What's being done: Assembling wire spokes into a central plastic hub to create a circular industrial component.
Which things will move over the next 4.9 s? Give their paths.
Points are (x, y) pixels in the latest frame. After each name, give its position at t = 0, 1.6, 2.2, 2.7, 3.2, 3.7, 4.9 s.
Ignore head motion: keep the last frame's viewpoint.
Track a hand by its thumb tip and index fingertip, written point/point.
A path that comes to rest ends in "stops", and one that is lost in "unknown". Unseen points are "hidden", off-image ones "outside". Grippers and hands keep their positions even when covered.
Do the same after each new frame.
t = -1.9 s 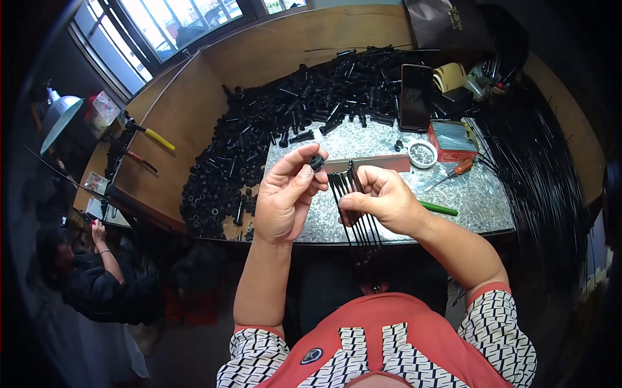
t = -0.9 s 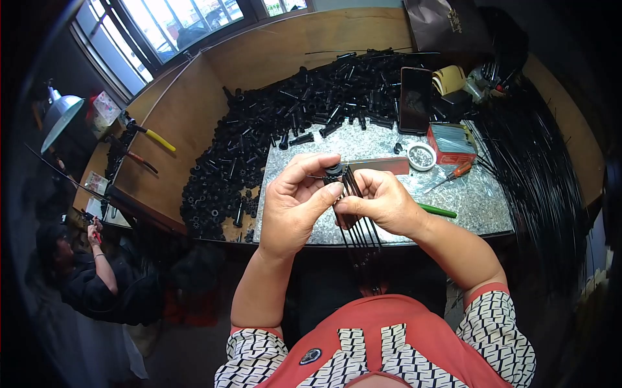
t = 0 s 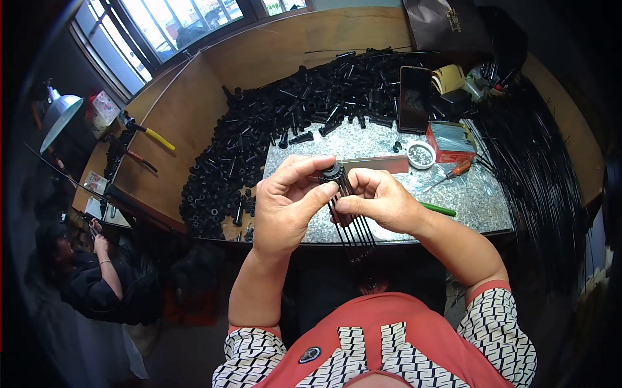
black plastic hub: (331, 173) (323, 210) (303, 191) (293, 205) (285, 222) (296, 227) (322, 243)
bundle of black wire spokes: (352, 225) (349, 252) (336, 233) (327, 241) (326, 251) (330, 243) hidden
green-handled pincers: (426, 206) (426, 206) (426, 206) (426, 206) (426, 206) (410, 206) (380, 206)
left hand: (333, 187)/(332, 160) (305, 222)/(319, 181) (315, 205)/(307, 177) (321, 207)/(306, 196) (299, 210)/(283, 199) (312, 221)/(307, 221) (348, 260)/(324, 212)
right hand: (340, 201)/(339, 199) (331, 235)/(347, 230) (320, 216)/(337, 213) (309, 219)/(322, 214) (352, 244)/(357, 228) (403, 224)/(414, 215) (398, 207)/(405, 193)

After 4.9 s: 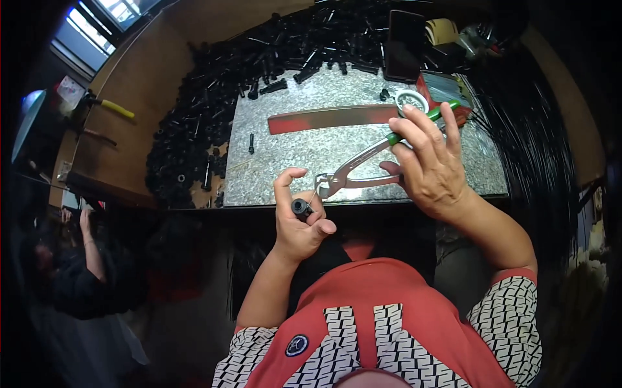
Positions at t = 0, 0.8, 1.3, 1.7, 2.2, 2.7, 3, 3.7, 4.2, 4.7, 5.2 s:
black plastic hub: (300, 208) (296, 211) (285, 230) (293, 233) (296, 232) (293, 231) (291, 230) (315, 240) (313, 231) (317, 225) (298, 231)
green-handled pincers: (374, 163) (375, 199) (347, 233) (349, 247) (342, 235) (346, 228) (394, 138) (396, 98) (401, 93) (352, 140) (339, 159)
left hand: (333, 229)/(302, 170) (339, 218)/(312, 185) (324, 255)/(315, 219) (324, 269)/(323, 227) (326, 265)/(323, 218) (331, 251)/(321, 208) (318, 253)/(312, 195) (356, 276)/(327, 199) (356, 260)/(325, 194) (361, 248)/(331, 188) (345, 249)/(305, 187)
right hand: (391, 163)/(400, 148) (394, 198)/(404, 196) (377, 250)/(379, 219) (392, 268)/(381, 251) (398, 242)/(368, 225) (377, 234)/(382, 221) (410, 154)/(415, 151) (424, 101)/(427, 102) (421, 96)/(422, 92) (360, 168)/(361, 172) (328, 204)/(329, 189)

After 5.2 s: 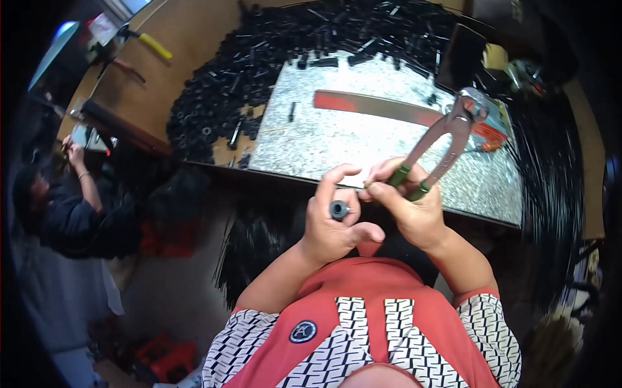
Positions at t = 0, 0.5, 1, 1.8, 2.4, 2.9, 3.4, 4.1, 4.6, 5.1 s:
black plastic hub: (338, 210) (350, 208) (348, 206) (341, 209) (298, 197) (325, 201) (330, 199) (330, 204) (270, 185) hidden
green-handled pincers: (437, 147) (450, 188) (445, 195) (424, 229) (376, 211) (383, 210) (383, 213) (384, 222) (414, 189) (472, 181)
left hand: (383, 239)/(354, 168) (392, 237)/(361, 166) (390, 236)/(358, 162) (382, 238)/(352, 163) (333, 228)/(316, 158) (376, 226)/(346, 168) (381, 218)/(344, 165) (372, 217)/(350, 169) (261, 188)/(249, 133) unknown
right hand: (375, 190)/(380, 176) (374, 209)/(377, 197) (366, 212)/(373, 202) (358, 215)/(364, 201) (413, 225)/(391, 190) (425, 214)/(402, 185) (429, 225)/(404, 189) (427, 233)/(406, 202) (433, 218)/(437, 176) (513, 229)/(526, 224)

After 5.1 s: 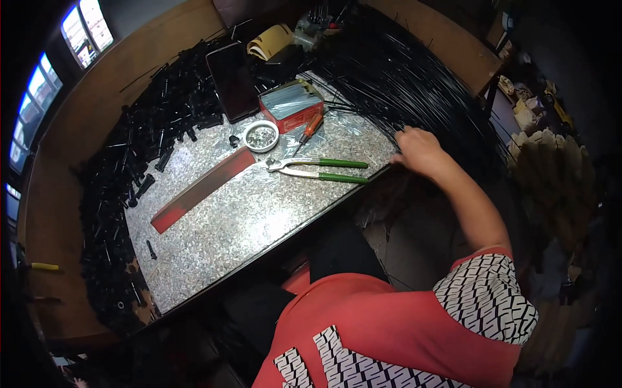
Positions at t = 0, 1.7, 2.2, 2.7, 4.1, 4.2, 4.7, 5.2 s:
bundle of black wire spokes: hidden (392, 50) (389, 3) (381, 7) (161, 161) (159, 162) (153, 155) (139, 211)
right hand: (392, 160)/(400, 143) (407, 66)/(417, 56) (406, 17)/(425, 26) (393, 18)/(405, 24) (228, 149)/(249, 138) (224, 154)/(248, 140) (226, 170)/(234, 140) (203, 238)/(161, 193)

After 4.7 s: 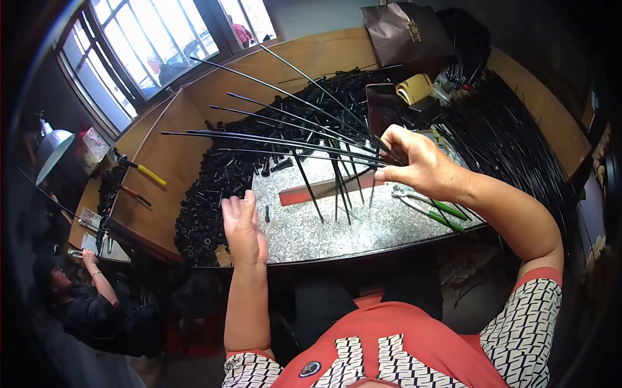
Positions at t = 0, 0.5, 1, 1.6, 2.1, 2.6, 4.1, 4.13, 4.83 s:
bundle of black wire spokes: (330, 141) (303, 171) (294, 180) (325, 173) (347, 220) (347, 217) hidden hidden (346, 211)
left hand: (257, 196)/(239, 189) (353, 190)/(294, 151) (272, 149)/(267, 144) (336, 166)/(341, 153) (363, 273)/(362, 229) (359, 267)/(367, 241) unknown
right hand: (378, 174)/(390, 156) (345, 209)/(329, 167) (394, 258)/(378, 232) (376, 269)/(379, 279) (368, 283)/(370, 277) (398, 277)/(388, 261) (430, 135)/(428, 134) (431, 135)/(430, 133) (366, 172)/(359, 165)

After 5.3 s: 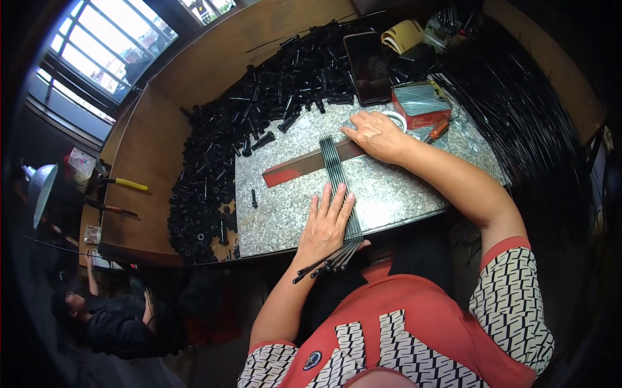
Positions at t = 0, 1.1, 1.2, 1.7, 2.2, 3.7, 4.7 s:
right hand: (356, 136)/(345, 128) (357, 133)/(356, 130) (357, 133)/(356, 131) (354, 133)/(355, 131) (352, 135)/(349, 131) (436, 89)/(434, 88) (356, 132)/(349, 127)

